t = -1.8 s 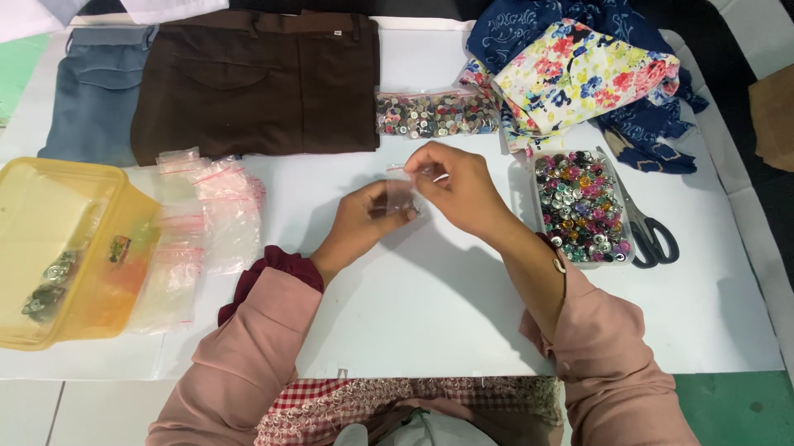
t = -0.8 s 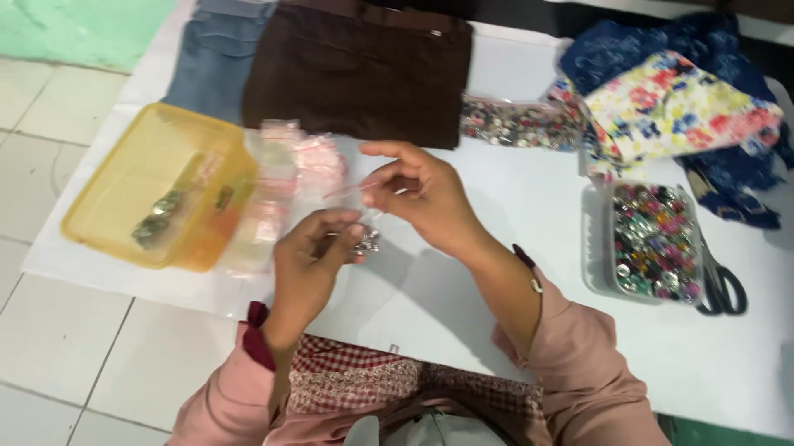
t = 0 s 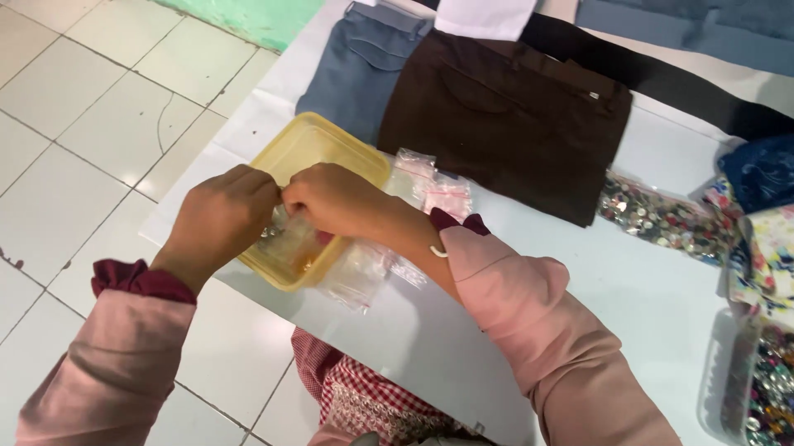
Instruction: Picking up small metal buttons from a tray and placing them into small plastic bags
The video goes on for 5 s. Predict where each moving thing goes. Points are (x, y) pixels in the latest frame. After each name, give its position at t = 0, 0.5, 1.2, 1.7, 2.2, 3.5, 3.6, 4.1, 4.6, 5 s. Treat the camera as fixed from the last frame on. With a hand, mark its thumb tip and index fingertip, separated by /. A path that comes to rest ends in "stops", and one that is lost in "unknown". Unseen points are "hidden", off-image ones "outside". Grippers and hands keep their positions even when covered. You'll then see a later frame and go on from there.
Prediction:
left hand: (263, 195)/(266, 201) (264, 216)/(263, 224) (476, 211)/(475, 223) (745, 362)/(749, 360) (784, 392)/(785, 385) outside outside outside outside (785, 374)/outside
right hand: (309, 211)/(301, 216) (313, 236)/(316, 227) (500, 290)/(486, 281) (763, 397)/(759, 372) outside outside outside outside outside outside

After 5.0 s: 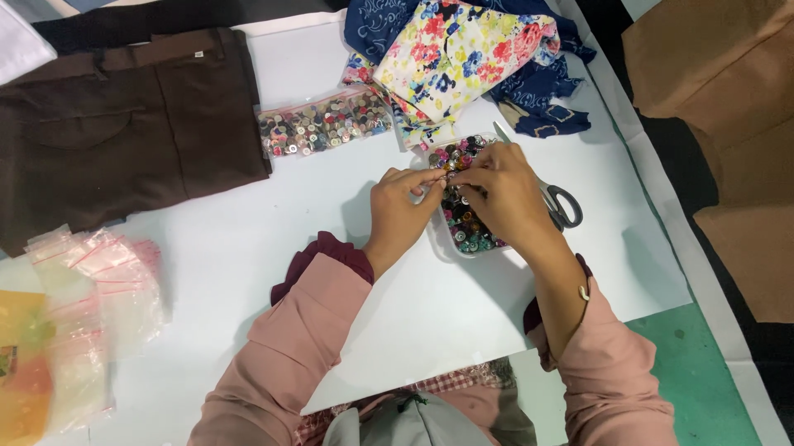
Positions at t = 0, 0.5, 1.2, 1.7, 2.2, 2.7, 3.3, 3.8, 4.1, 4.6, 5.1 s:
small metal button: (444, 177) (425, 185) (339, 216) (327, 226) (324, 233) stops
small metal button: hidden hidden (345, 215) (337, 228) stops
left hand: (440, 185)/(443, 172) (418, 191)/(423, 179) (333, 222)/(335, 214) (323, 232)/(323, 222) (421, 203)/(424, 194) (444, 176)/(445, 166) (450, 181)/(452, 178) (445, 184)/(448, 184) (440, 179)/(443, 178) (444, 185)/(444, 181) (450, 189)/(452, 185)
right hand: (464, 189)/(457, 181) (457, 187)/(454, 186) (354, 215)/(349, 213) (348, 225)/(341, 221) (482, 186)/(478, 181) (470, 159)/(459, 147) (488, 171)/(481, 169) (483, 171)/(467, 172) (479, 179)/(473, 173) (473, 189)/(474, 180) (478, 181)/(479, 178)

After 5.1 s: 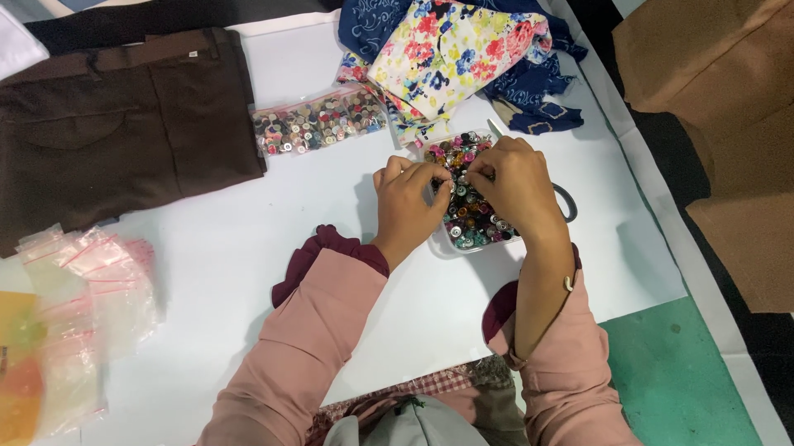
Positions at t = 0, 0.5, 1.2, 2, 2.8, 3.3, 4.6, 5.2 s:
small metal button: hidden (445, 173) (315, 223) (320, 231) (327, 236) stops
left hand: (444, 186)/(446, 182) (441, 175)/(442, 172) (310, 225)/(311, 222) (316, 239)/(315, 229) (313, 235)/(311, 222) (406, 233)/(411, 220) (449, 192)/(464, 180) (451, 192)/(464, 182)
right hand: (472, 178)/(473, 175) (471, 184)/(467, 175) (466, 190)/(463, 181) (343, 234)/(341, 230) (342, 236)/(340, 229) (461, 173)/(461, 161) (479, 186)/(470, 170) (481, 181)/(468, 172)

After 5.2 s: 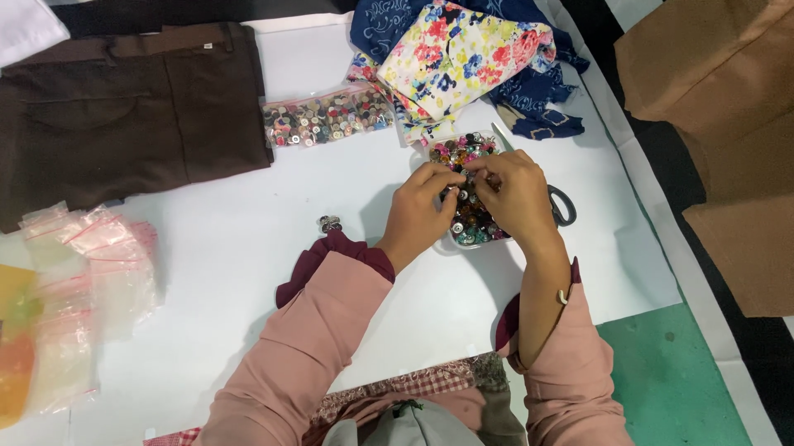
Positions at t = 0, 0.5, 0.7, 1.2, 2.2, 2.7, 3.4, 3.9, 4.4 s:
small metal button: hidden hidden hidden hidden hidden hidden (449, 190) (315, 229) (325, 229)
small metal button: hidden hidden hidden hidden hidden hidden hidden (345, 241) (334, 228)
left hand: (451, 189)/(464, 179) (448, 186)/(461, 169) (448, 186)/(461, 170) (449, 184)/(460, 171) (448, 186)/(461, 173) (449, 186)/(462, 174) (438, 192)/(451, 183) (309, 235)/(312, 226) (319, 232)/(319, 217)
right hand: (480, 180)/(468, 170) (484, 182)/(471, 169) (487, 173)/(477, 164) (471, 183)/(466, 177) (485, 181)/(480, 178) (502, 169)/(496, 166) (485, 170)/(490, 165) (351, 241)/(347, 241) (345, 230)/(343, 226)

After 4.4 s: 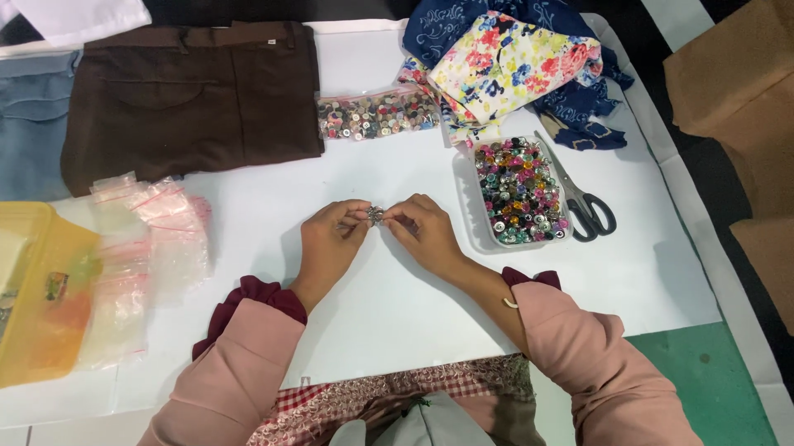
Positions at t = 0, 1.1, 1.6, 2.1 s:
left hand: (364, 223)/(366, 207) (425, 226)/(435, 212) (497, 238)/(497, 234) (499, 232)/(504, 226)
right hand: (389, 222)/(388, 218) (493, 175)/(489, 168) (553, 224)/(559, 214) (542, 230)/(543, 219)

